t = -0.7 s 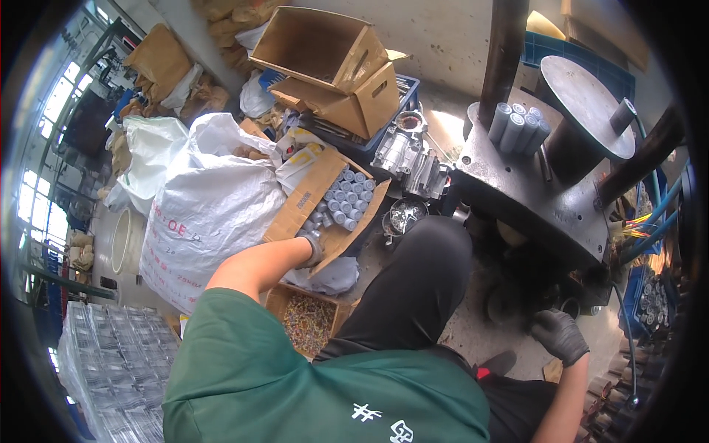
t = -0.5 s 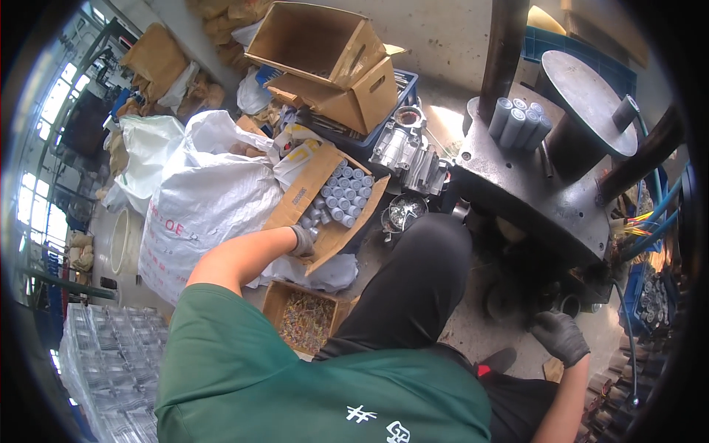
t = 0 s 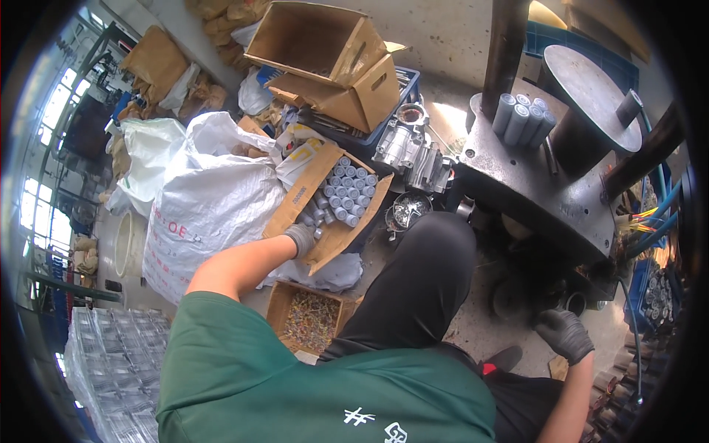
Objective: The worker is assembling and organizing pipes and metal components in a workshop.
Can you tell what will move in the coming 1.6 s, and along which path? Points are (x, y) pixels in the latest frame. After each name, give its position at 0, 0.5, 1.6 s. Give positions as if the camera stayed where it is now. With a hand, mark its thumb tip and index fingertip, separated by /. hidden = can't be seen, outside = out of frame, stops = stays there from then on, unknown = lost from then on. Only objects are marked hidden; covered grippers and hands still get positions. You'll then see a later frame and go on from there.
bunch of short gray pipes: (314, 233) (312, 231) (340, 216)
left hand: (309, 249)/(308, 244) (310, 244)/(318, 234) (336, 231)/(339, 221)
right hand: (540, 329)/(541, 319) (542, 334)/(544, 323) (537, 343)/(538, 327)

